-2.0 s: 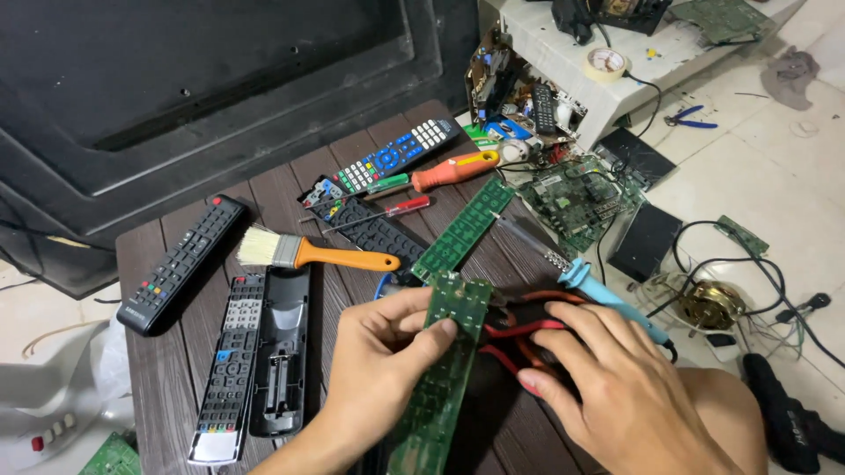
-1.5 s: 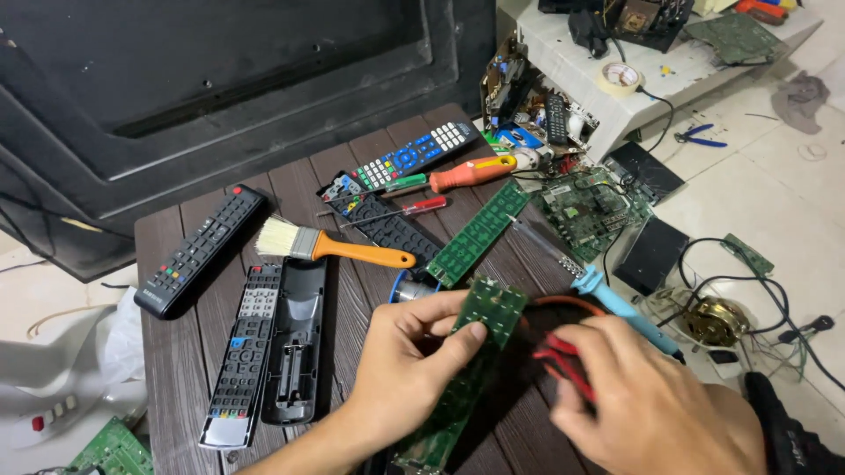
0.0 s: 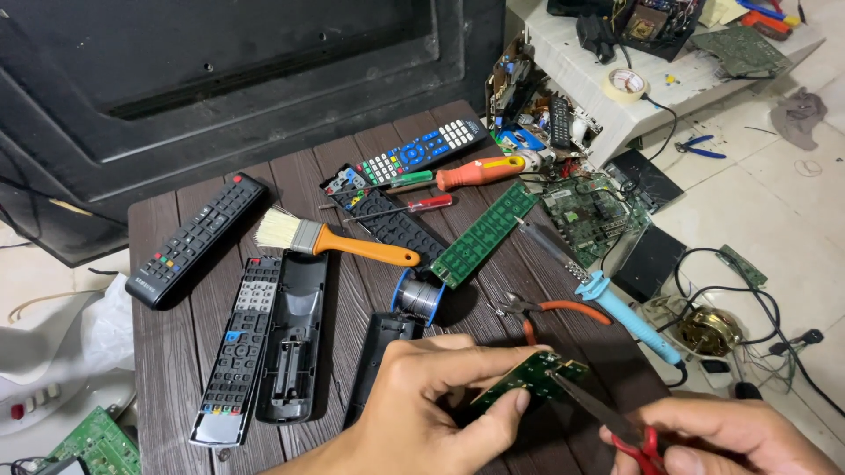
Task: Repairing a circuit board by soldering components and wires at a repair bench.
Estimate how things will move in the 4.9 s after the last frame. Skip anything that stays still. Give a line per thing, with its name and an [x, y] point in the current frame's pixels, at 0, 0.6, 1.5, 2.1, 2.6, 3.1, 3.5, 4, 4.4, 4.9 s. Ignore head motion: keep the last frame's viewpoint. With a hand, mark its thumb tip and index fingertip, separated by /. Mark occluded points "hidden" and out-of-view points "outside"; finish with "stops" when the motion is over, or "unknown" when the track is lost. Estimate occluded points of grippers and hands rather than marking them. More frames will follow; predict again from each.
long dark green circuit board: [515, 385] [519, 384] [520, 379] [521, 376] [521, 378] [514, 380] [470, 350] [471, 397] [488, 403] [483, 415]
red-handled needle-nose pliers: [631, 438] [642, 426] [649, 420] [645, 406] [642, 405] [637, 411] [636, 413] [652, 413] [607, 413] [579, 389]
left hand: [513, 405]/[539, 357] [510, 403]/[539, 360] [514, 398]/[542, 360] [515, 397]/[540, 365] [515, 396]/[540, 362] [508, 397]/[534, 367] [462, 328]/[476, 284] [497, 348]/[519, 326] [509, 374]/[536, 347] [503, 379]/[526, 349]
right hand: [667, 451]/[620, 446] [675, 450]/[632, 418] [674, 442]/[634, 401] [660, 443]/[639, 378] [651, 434]/[643, 375] [646, 435]/[641, 381] [641, 418]/[637, 374] [650, 447]/[639, 394] [603, 432]/[591, 374] [591, 409]/[575, 358]

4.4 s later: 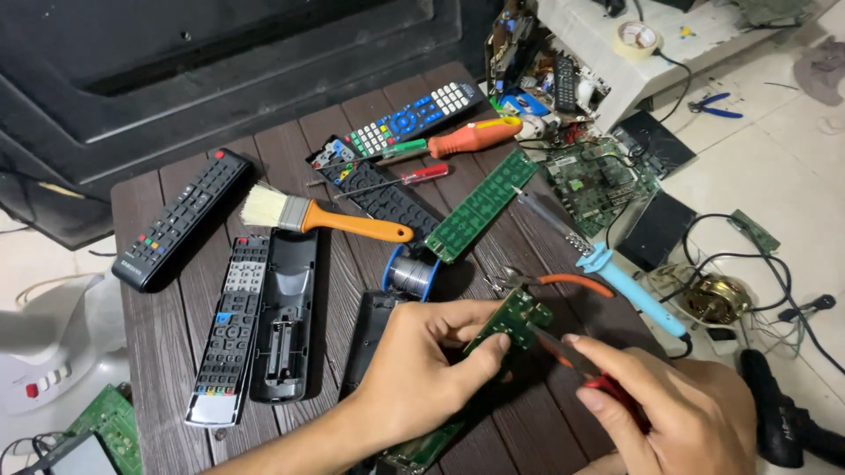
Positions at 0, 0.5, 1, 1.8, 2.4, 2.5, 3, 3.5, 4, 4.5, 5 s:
long dark green circuit board: [473, 376] [467, 387] [467, 398] [470, 386] [469, 380] [469, 380] [471, 383] [469, 386] [468, 383] [489, 381] [472, 362]
red-handled needle-nose pliers: [597, 383] [567, 359] [562, 359] [554, 356] [554, 356] [554, 355] [555, 356] [552, 356] [554, 352] [570, 363] [533, 399]
left hand: [494, 347]/[522, 319] [488, 352]/[513, 321] [486, 358]/[517, 322] [488, 348]/[513, 313] [486, 346]/[514, 307] [487, 346]/[515, 307] [490, 348]/[519, 315] [490, 344]/[517, 316] [490, 342]/[515, 319] [499, 350]/[518, 303] [485, 330]/[489, 289]
right hand: [593, 401]/[581, 344] [581, 378]/[565, 329] [574, 379]/[562, 334] [572, 377]/[557, 335] [571, 375]/[558, 334] [571, 375]/[558, 334] [571, 373]/[558, 332] [569, 370]/[552, 332] [564, 371]/[548, 334] [575, 376]/[576, 330] [526, 397]/[535, 357]

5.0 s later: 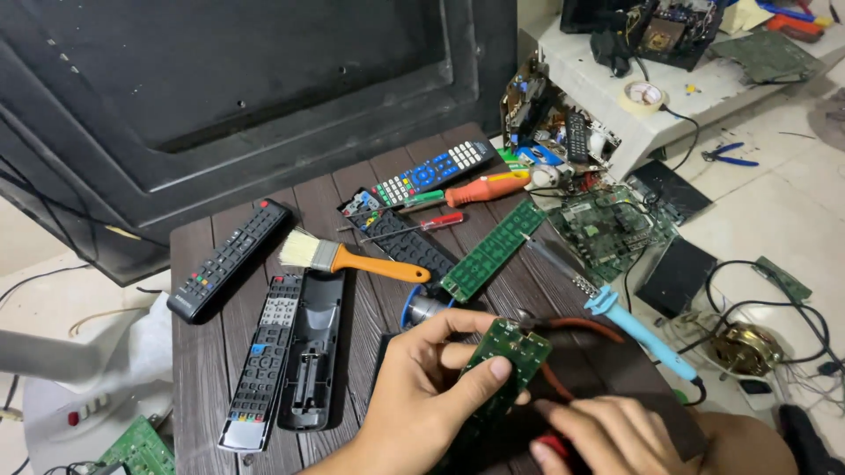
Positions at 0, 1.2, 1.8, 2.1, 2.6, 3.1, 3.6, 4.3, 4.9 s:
long dark green circuit board: [487, 402] [495, 441] [499, 418] [485, 368] [499, 358] [484, 386] [442, 437] stops
light blue soldering iron: [605, 302] [609, 298] [769, 298] [755, 308] [723, 295] [716, 320] [689, 319] [638, 328] [640, 279]
blue spool of solder wire: [425, 309] [425, 309] [425, 309] [425, 309] [425, 309] [425, 309] [425, 309] [425, 309] [463, 320]
left hand: [500, 372]/[503, 334] [538, 419]/[522, 396] [521, 454]/[513, 361] [505, 411]/[485, 323] [516, 387]/[495, 311] [499, 411]/[464, 350] outside/[555, 437] outside/[557, 440] [445, 355]/[441, 307]
right hand: [546, 445]/[553, 403] [641, 341]/[638, 311] outside/[822, 338] outside/[839, 343] [786, 336]/[750, 309] [756, 337]/[728, 338] [755, 344]/[725, 317] [706, 360]/[683, 331] [617, 359]/[667, 333]

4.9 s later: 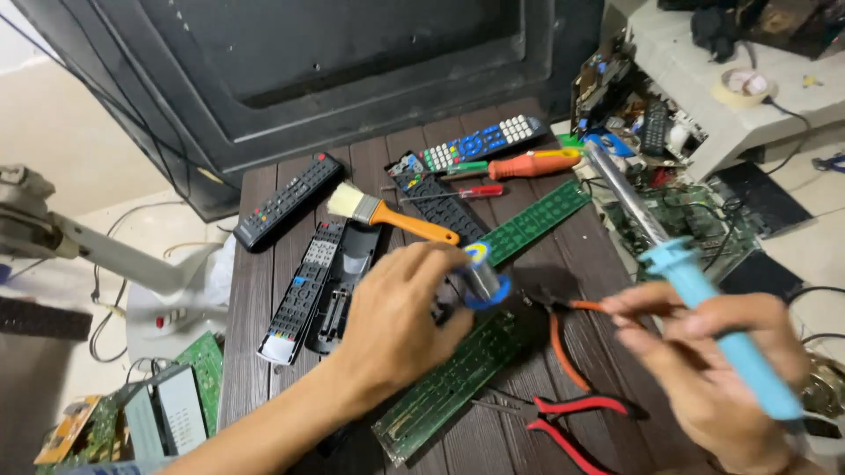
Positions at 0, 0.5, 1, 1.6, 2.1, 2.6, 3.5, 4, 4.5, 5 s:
light blue soldering iron: [675, 261] [656, 254] [686, 220] [631, 220] [649, 218] [648, 306] [664, 364] stops
blue spool of solder wire: [481, 277] [555, 309] [532, 304] [508, 338] [450, 311] [408, 306] [412, 312] [417, 314] [417, 315] [422, 319]
left hand: [459, 308]/[461, 261] [525, 356]/[563, 282] [521, 344]/[534, 282] [529, 345]/[529, 319] [474, 322]/[476, 298] [430, 315]/[426, 275] [427, 316]/[429, 277] [433, 314]/[431, 279] [435, 314]/[432, 280] [427, 325]/[433, 280]
right hand: [635, 341]/[691, 317] [586, 331]/[662, 319] [616, 329]/[705, 279] [610, 334]/[669, 264] [616, 324]/[679, 261] [697, 352]/[684, 300] [735, 363]/[702, 361] [722, 358]/[692, 363] stops

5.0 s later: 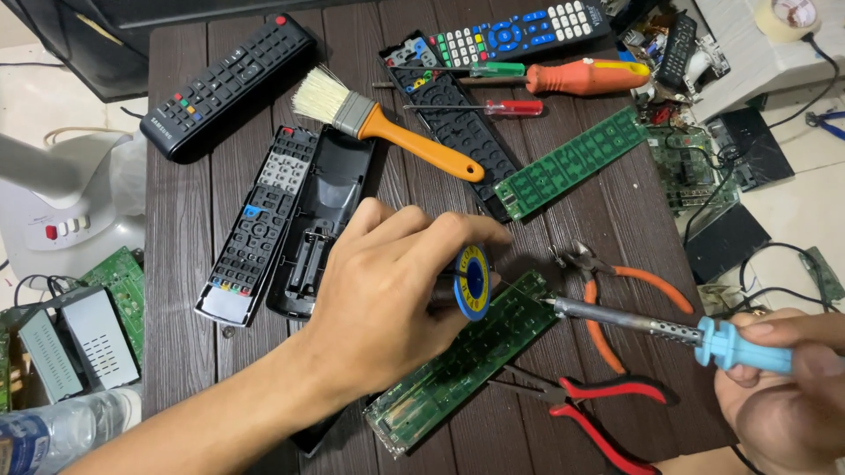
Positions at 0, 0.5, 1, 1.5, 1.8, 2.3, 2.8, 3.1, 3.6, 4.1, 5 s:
blue spool of solder wire: [461, 282] [463, 281] [465, 284] [468, 285] [472, 286] [479, 290] [485, 292] stops
left hand: [464, 289]/[495, 234] [464, 285]/[495, 231] [462, 285]/[498, 236] [473, 285]/[502, 236] [476, 283]/[506, 238] [464, 294]/[511, 240] [467, 292]/[516, 242] [473, 297]/[518, 245] [471, 292]/[517, 244] [471, 288]/[513, 235] [473, 297]/[517, 242]
right hand: [812, 349]/[762, 349] [814, 346]/[760, 347] [816, 348]/[757, 347] [814, 346]/[759, 347] [821, 351]/[757, 347] [830, 353]/[765, 348] [828, 362]/[765, 349] [832, 378]/[764, 350] [833, 385]/[771, 346] [807, 358]/[769, 343] [809, 366]/[769, 340]

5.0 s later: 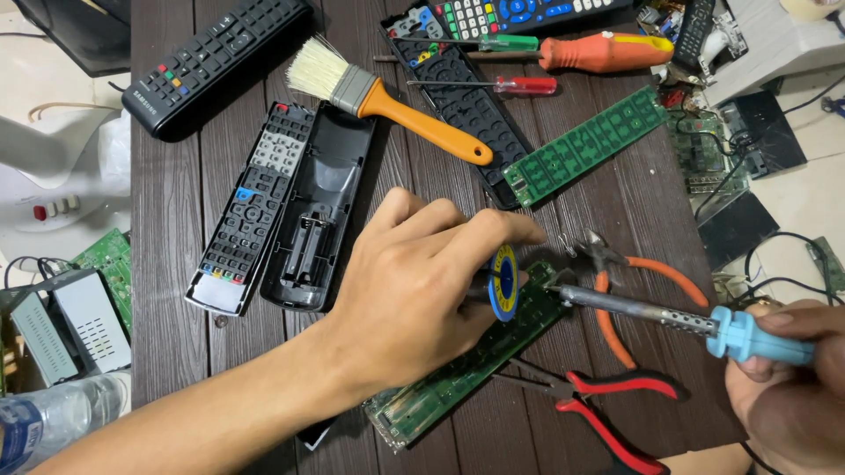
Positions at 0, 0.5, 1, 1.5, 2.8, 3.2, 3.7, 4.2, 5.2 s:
right hand: [821, 363]/[779, 334] [818, 363]/[780, 336] [818, 341]/[781, 337] [821, 367]/[773, 334] [735, 341]/[777, 319] [731, 324]/[774, 304] [732, 325]/[768, 299] [734, 322]/[766, 301] [834, 346]/[782, 337]

